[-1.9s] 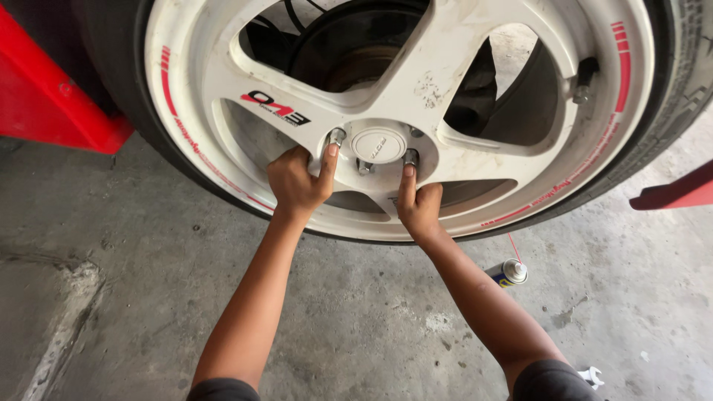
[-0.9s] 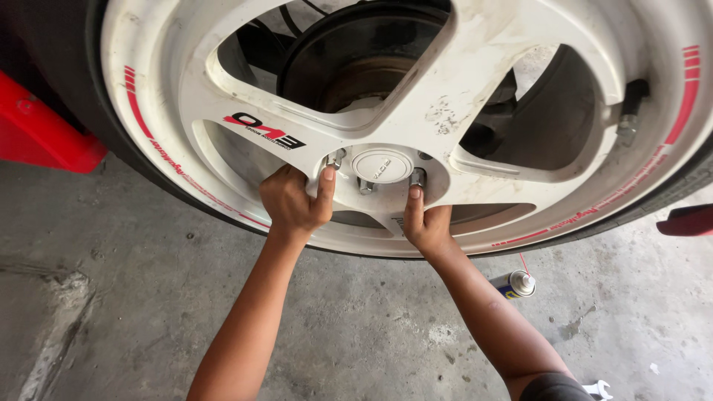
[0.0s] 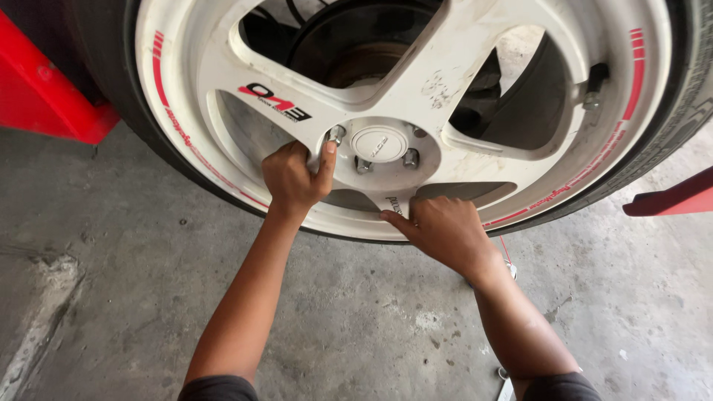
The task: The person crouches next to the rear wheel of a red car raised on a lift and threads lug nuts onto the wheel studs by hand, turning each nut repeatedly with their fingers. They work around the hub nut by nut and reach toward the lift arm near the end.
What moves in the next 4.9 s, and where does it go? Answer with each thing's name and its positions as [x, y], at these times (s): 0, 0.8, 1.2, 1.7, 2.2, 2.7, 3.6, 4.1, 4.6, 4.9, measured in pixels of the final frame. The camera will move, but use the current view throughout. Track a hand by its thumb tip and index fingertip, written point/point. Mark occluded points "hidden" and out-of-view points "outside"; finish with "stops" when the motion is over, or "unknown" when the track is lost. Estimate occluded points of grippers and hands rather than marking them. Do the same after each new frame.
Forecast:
left hand: [332, 144]/[319, 152] [336, 145]/[324, 146] [338, 147]/[326, 145] [340, 146]/[327, 147] [341, 148]/[326, 146] [336, 149]/[315, 158] [325, 194]/[294, 171] [407, 175]/[397, 162] [413, 169]/[398, 174] [411, 169]/[399, 176]
right hand: [382, 214]/[423, 228] [355, 174]/[377, 177] [358, 171]/[380, 178] [362, 167]/[381, 170] [359, 171]/[379, 175] [406, 209]/[415, 207] [366, 198]/[376, 174] [376, 192]/[381, 179] [380, 190]/[397, 195] [383, 186]/[396, 182]

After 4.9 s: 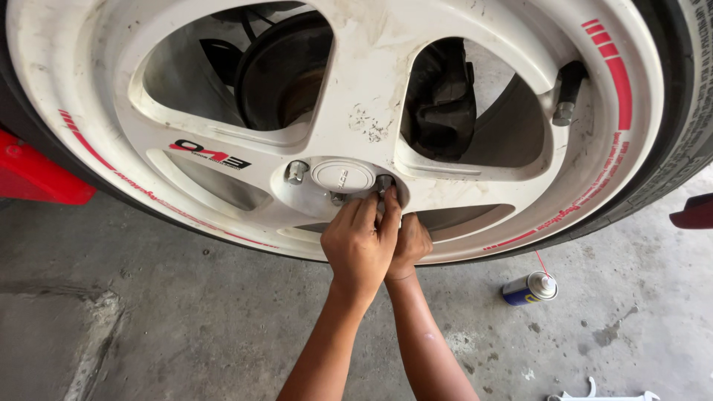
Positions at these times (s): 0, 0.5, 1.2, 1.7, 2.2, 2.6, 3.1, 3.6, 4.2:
left hand: [392, 193]/[381, 202] [392, 193]/[379, 197] [390, 200]/[376, 192] [390, 196]/[379, 199] [390, 192]/[380, 198] [392, 191]/[378, 192] [298, 192]/[320, 191] [295, 168]/[313, 170] [297, 173]/[311, 175]
right hand: [379, 207]/[393, 202] [381, 209]/[396, 220] [384, 210]/[396, 219] [380, 210]/[396, 219] [380, 208]/[397, 222] [384, 209]/[397, 222] [350, 219]/[395, 214] [352, 215]/[397, 216] [354, 213]/[395, 215]

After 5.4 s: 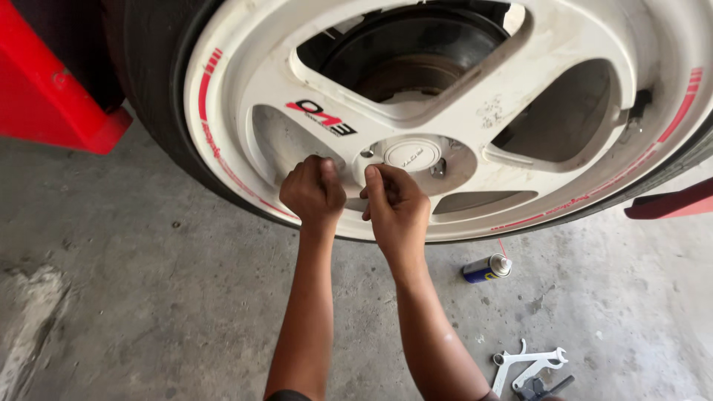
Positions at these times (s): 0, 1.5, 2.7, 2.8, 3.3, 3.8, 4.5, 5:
left hand: [332, 162]/[326, 169] [322, 159]/[328, 177] [319, 159]/[324, 176] [319, 158]/[325, 176] [323, 156]/[328, 174] [322, 152]/[326, 172] [15, 112]/[12, 141] outside
right hand: [370, 172]/[370, 170] [384, 149]/[381, 167] [427, 171]/[421, 168] [447, 163]/[445, 156] [457, 139]/[452, 143] [449, 192]/[443, 193] [441, 192]/[444, 190] [418, 191]/[424, 200]

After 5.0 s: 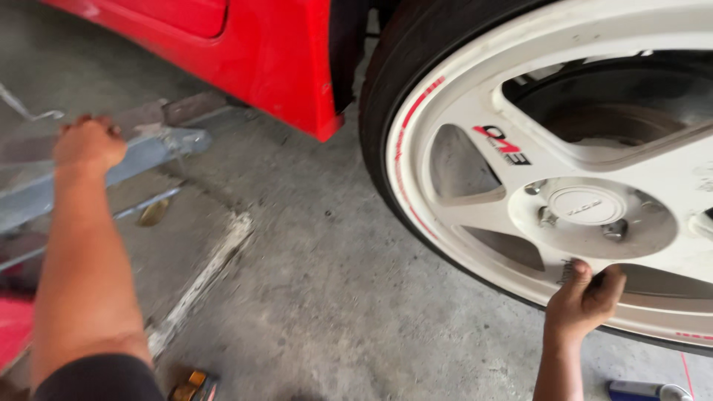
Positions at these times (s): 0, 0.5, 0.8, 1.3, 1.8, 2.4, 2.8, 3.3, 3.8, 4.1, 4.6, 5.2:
chrome lug nut: hidden hidden [568, 234] [584, 206] [612, 199] hidden hidden hidden hidden hidden hidden hidden
right hand: [583, 261]/[587, 275] [571, 273]/[592, 274] [561, 276]/[564, 261] [586, 214]/[597, 197] [599, 190]/[623, 194] [605, 203]/[619, 213] [590, 203]/[613, 210] [597, 192]/[615, 205] [596, 191]/[613, 200] [596, 191]/[611, 202] [588, 191]/[616, 199] [589, 191]/[612, 194]

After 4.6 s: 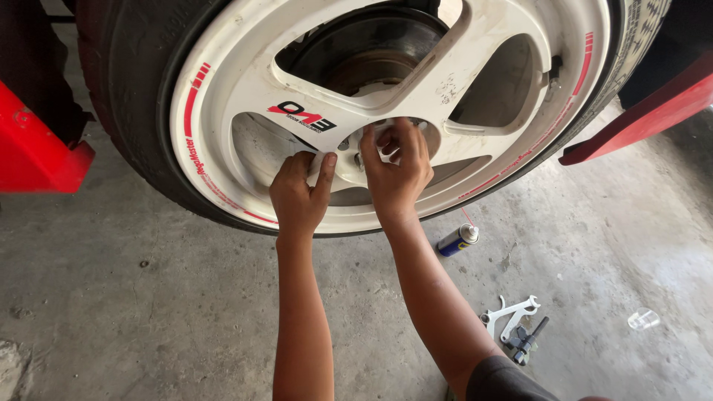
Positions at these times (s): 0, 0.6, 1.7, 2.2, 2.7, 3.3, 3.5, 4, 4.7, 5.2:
left hand: [333, 155]/[321, 159] [329, 154]/[317, 158] [330, 153]/[320, 154] [330, 153]/[320, 154] [329, 153]/[319, 154] [330, 153]/[321, 153] [330, 152]/[319, 153] [328, 154]/[318, 154] [297, 160]/[286, 157] [357, 139]/[341, 128]
right hand: [369, 125]/[388, 124] [371, 125]/[385, 122] [366, 122]/[383, 123] [366, 124]/[386, 114] [367, 123]/[389, 116] [366, 120]/[385, 119] [367, 121]/[384, 117] [368, 121]/[383, 118] [352, 146]/[364, 138] [375, 163]/[371, 156]

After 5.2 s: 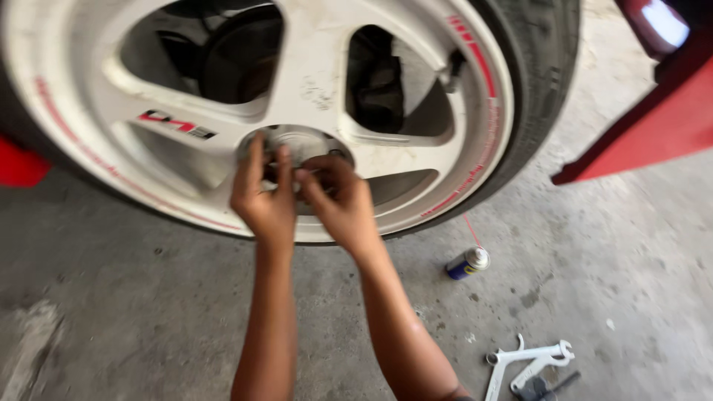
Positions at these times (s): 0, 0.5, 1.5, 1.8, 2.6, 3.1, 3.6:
chrome lug nut: [271, 143] [273, 129] [276, 128] [279, 126] [276, 127] [274, 127] [272, 135]
left hand: [284, 147]/[265, 136] [283, 118]/[271, 116] [287, 119]/[277, 121] [286, 117]/[282, 131] [284, 119]/[281, 128] [283, 118]/[278, 122] [283, 120]/[284, 121]
right hand: [301, 173]/[305, 165] [351, 179]/[344, 184] [423, 99]/[412, 103] [421, 100]/[412, 103] [427, 100]/[407, 92] [426, 100]/[404, 91] [412, 108]/[400, 101]

